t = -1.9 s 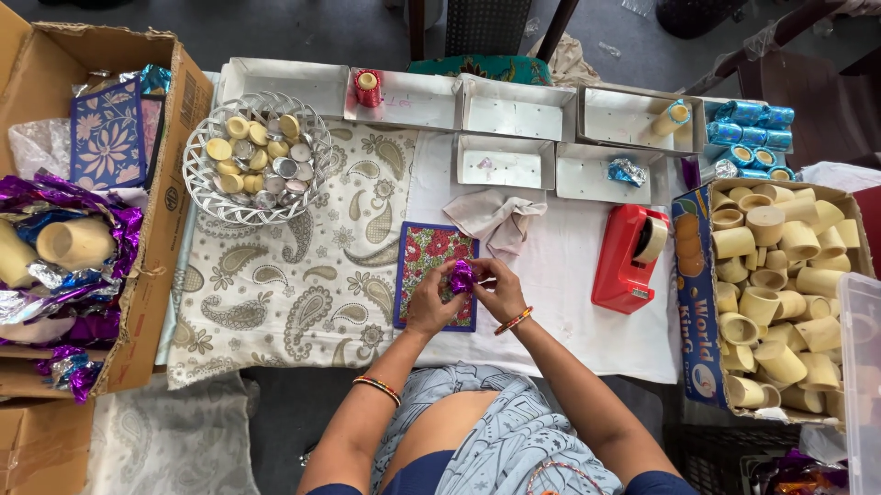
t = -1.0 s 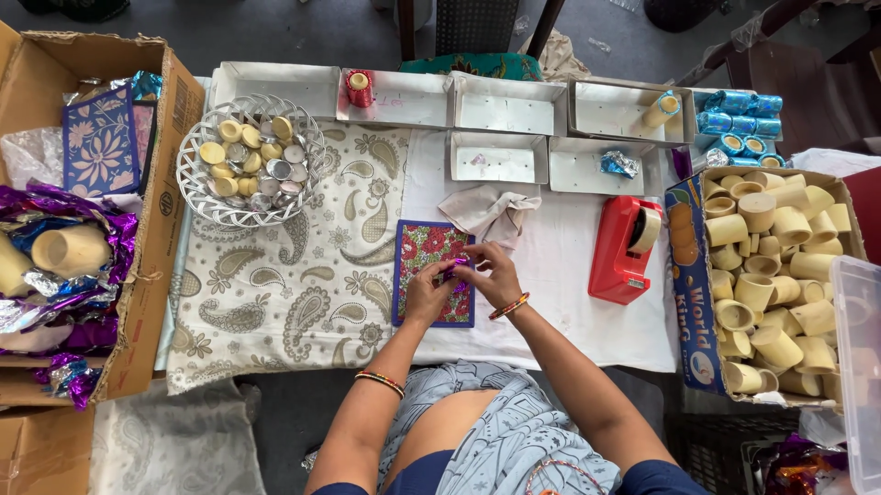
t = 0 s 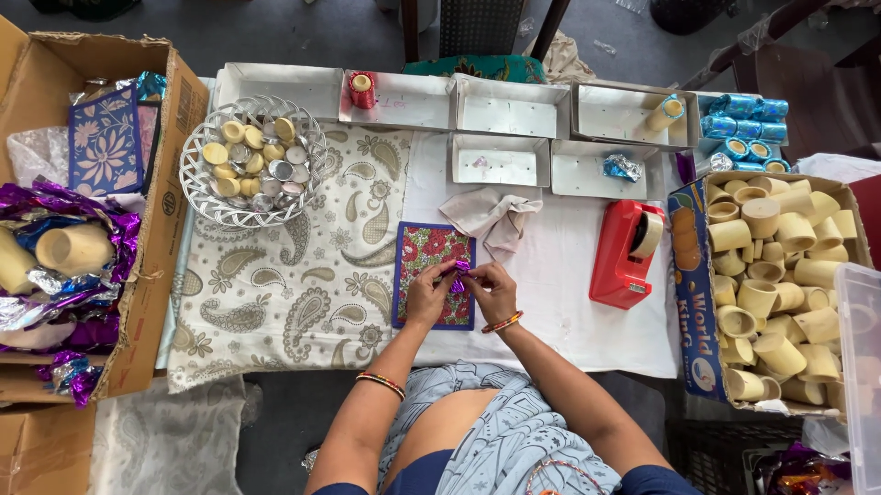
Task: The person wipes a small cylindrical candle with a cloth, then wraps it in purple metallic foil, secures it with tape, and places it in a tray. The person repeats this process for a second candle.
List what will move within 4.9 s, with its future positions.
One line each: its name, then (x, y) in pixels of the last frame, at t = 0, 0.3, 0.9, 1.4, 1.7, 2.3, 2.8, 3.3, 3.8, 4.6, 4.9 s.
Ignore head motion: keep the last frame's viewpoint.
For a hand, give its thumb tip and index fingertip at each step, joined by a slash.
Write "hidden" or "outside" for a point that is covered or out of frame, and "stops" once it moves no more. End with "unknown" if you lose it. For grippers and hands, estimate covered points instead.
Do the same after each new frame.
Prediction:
left hand: (454, 274)/(454, 260) (450, 272)/(453, 263) (465, 285)/(449, 259) (474, 307)/(453, 252) (470, 301)/(450, 253) (463, 296)/(457, 281) (461, 290)/(457, 285) (465, 289)/(454, 269) (460, 289)/(456, 280) (464, 308)/(465, 278) (461, 309)/(464, 282)
right hand: (463, 280)/(468, 274) (465, 280)/(467, 272) (461, 295)/(460, 263) (454, 278)/(462, 270) (457, 309)/(452, 271) (463, 298)/(463, 261) (466, 295)/(460, 260) (461, 291)/(461, 272) (465, 293)/(462, 285) (463, 309)/(460, 298) (471, 309)/(465, 297)

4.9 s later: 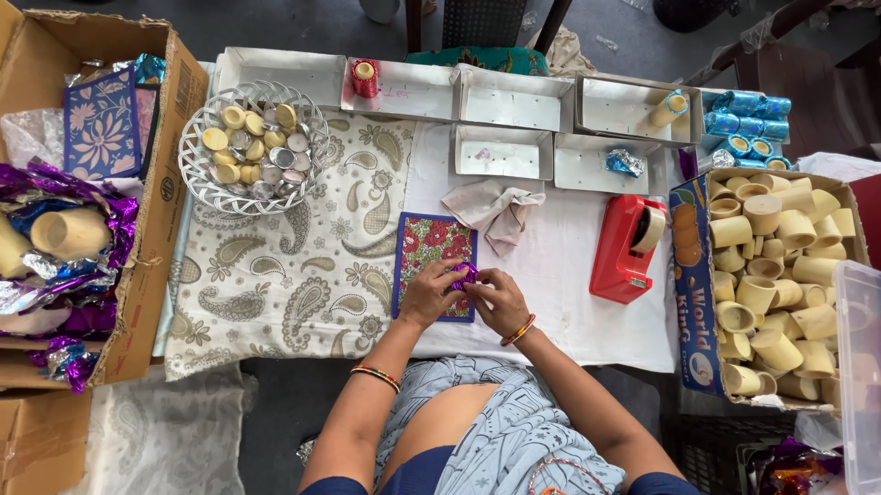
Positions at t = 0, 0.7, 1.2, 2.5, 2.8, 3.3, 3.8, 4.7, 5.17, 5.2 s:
left hand: (463, 296)/(467, 270) (460, 286)/(464, 284) (461, 287)/(464, 285) (474, 287)/(466, 279) (468, 283)/(470, 278) (465, 287)/(466, 269) (461, 286)/(472, 273) (479, 276)/(454, 233) (473, 291)/(459, 255) (472, 289)/(456, 257)
right hand: (473, 297)/(467, 284) (478, 272)/(476, 266) (612, 256)/(644, 248) (616, 302)/(619, 301) (523, 291)/(520, 286) (471, 277)/(484, 254) (473, 282)/(481, 261) (476, 285)/(486, 268) stops

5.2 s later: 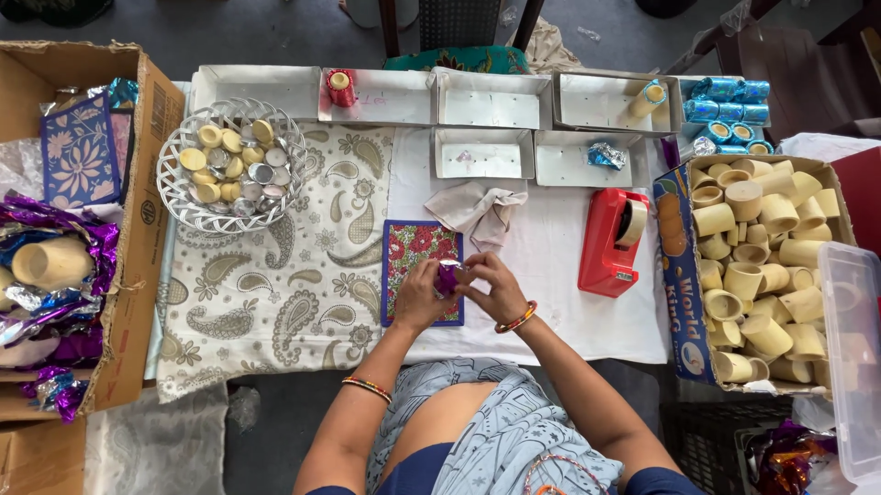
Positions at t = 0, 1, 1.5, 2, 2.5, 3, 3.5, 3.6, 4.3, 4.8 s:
purple foil-wrapped candle: (447, 278) (445, 277) (446, 283) (446, 282) (447, 281) (446, 283) (442, 283) (441, 284) (442, 292) (440, 294)
left hand: (459, 293)/(441, 262) (445, 295)/(434, 276) (445, 300)/(444, 279) (444, 300)/(440, 280) (449, 302)/(442, 289) (447, 303)/(443, 284) (446, 303)/(438, 286) (445, 301)/(437, 284) (445, 309)/(436, 290) (455, 312)/(429, 259)
right hand: (460, 291)/(466, 276) (453, 296)/(456, 282) (453, 299)/(455, 282) (455, 293)/(449, 288) (447, 277)/(454, 269) (448, 280)/(450, 267) (446, 277)/(447, 269) (448, 277)/(448, 270) (446, 287)/(449, 275) (448, 289)/(455, 276)

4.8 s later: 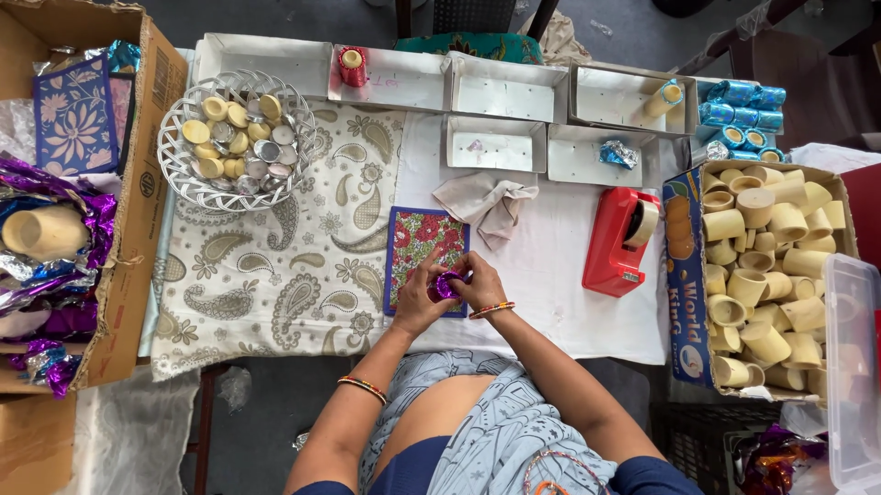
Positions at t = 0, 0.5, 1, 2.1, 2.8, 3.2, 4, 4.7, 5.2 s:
left hand: (460, 303)/(438, 249) (456, 303)/(446, 285) (453, 301)/(444, 262) (454, 291)/(438, 264) (456, 290)/(446, 276) (453, 289)/(443, 274) (449, 292)/(446, 267) (451, 259)/(457, 250) (446, 283)/(438, 260)
right hand: (453, 280)/(461, 267) (451, 281)/(459, 269) (451, 278)/(458, 271) (449, 265)/(452, 261) (497, 267)/(512, 241) (750, 298)/(761, 302) (726, 242)/(743, 248) (465, 261)/(465, 248) (464, 257)/(463, 237)

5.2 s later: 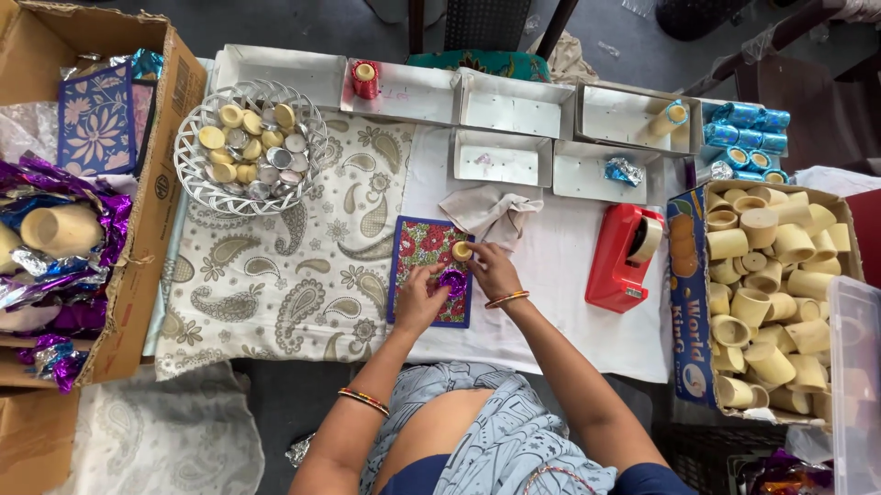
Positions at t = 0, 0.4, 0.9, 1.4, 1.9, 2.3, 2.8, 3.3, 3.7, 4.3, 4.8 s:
purple foil-wrapped candle: (453, 281) (453, 279) (444, 284) (446, 283) (447, 281) (442, 280) (436, 263) (406, 73) stops
small round cream tealight: (461, 252) (470, 254) (449, 280) (449, 280) (448, 276) (445, 278) (439, 259) (409, 69) (407, 66) stops
left hand: (449, 289)/(442, 266) (464, 298)/(448, 252) (462, 297)/(448, 263) (464, 297)/(448, 263) (463, 295)/(447, 261) (460, 294)/(449, 257) (446, 282)/(436, 246) (419, 257)/(417, 234) (422, 262)/(421, 241) stops
right hand: (468, 263)/(467, 243) (463, 259)/(466, 247) (454, 290)/(448, 276) (454, 288)/(448, 276) (453, 284)/(449, 277) (453, 286)/(446, 275) (436, 285)/(431, 244) (405, 87)/(419, 50) (403, 82)/(418, 52) (411, 89)/(440, 47) (746, 268)/(806, 274)

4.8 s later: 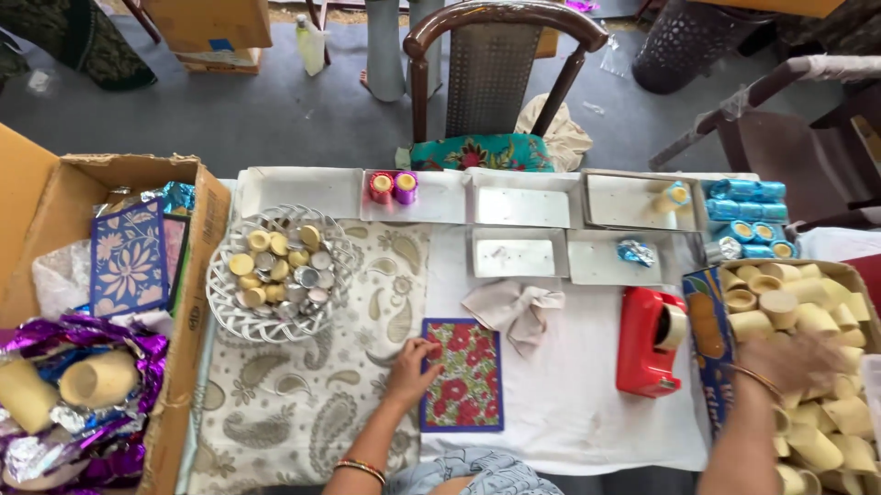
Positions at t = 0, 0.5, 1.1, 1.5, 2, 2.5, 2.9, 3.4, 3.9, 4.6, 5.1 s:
bare cream cylindrical candle: hidden hidden hidden (738, 302) (460, 346) (459, 325) (457, 309) (459, 319) hidden hidden hidden
pale pink wiping cloth: (515, 311) (515, 311) (515, 311) (515, 311) (506, 285) (441, 341) (446, 293) (474, 316) (468, 343) (456, 365) (452, 338)
left hand: (442, 368)/(437, 346) (452, 368)/(449, 340) (456, 371)/(462, 348) (463, 386)/(464, 357) (452, 319)/(465, 323) (455, 311)/(475, 308) (450, 296)/(447, 300) (463, 314)/(450, 317) (456, 321)/(454, 318) (459, 330)/(461, 340) (460, 325)/(448, 312)
right hand: (760, 330)/(821, 331) (823, 401)/(831, 379) (756, 310)/(800, 304) (722, 291)/(734, 308) (492, 306)/(498, 272) (447, 316)/(457, 300) (463, 304)/(463, 292) (477, 304)/(482, 301) (465, 332)/(464, 318) (461, 362)/(455, 340) (463, 329)/(465, 313)

